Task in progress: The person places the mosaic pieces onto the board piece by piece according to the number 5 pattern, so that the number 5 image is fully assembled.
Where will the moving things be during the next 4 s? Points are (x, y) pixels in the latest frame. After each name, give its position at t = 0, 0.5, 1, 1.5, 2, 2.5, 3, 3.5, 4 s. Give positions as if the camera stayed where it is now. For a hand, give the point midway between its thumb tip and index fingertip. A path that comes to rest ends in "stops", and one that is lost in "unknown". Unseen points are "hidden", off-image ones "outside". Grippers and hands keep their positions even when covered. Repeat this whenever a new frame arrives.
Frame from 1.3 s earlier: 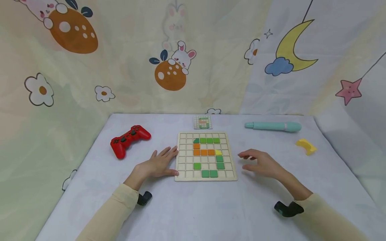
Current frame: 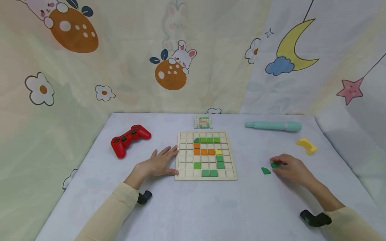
green quarter-circle mosaic piece: (274, 165) (248, 162) (225, 169) (222, 172) stops
right hand: (275, 166) (249, 163) (225, 171) (220, 175) (221, 176) (221, 175) (249, 167) (267, 174) (262, 168)

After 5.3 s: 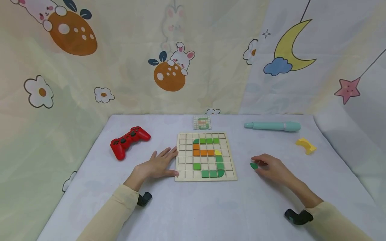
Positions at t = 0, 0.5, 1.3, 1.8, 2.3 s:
green quarter-circle mosaic piece: (254, 165) (244, 163) (202, 172) (198, 174) (198, 174)
right hand: (256, 166) (246, 162) (202, 173) (197, 178) (197, 179)

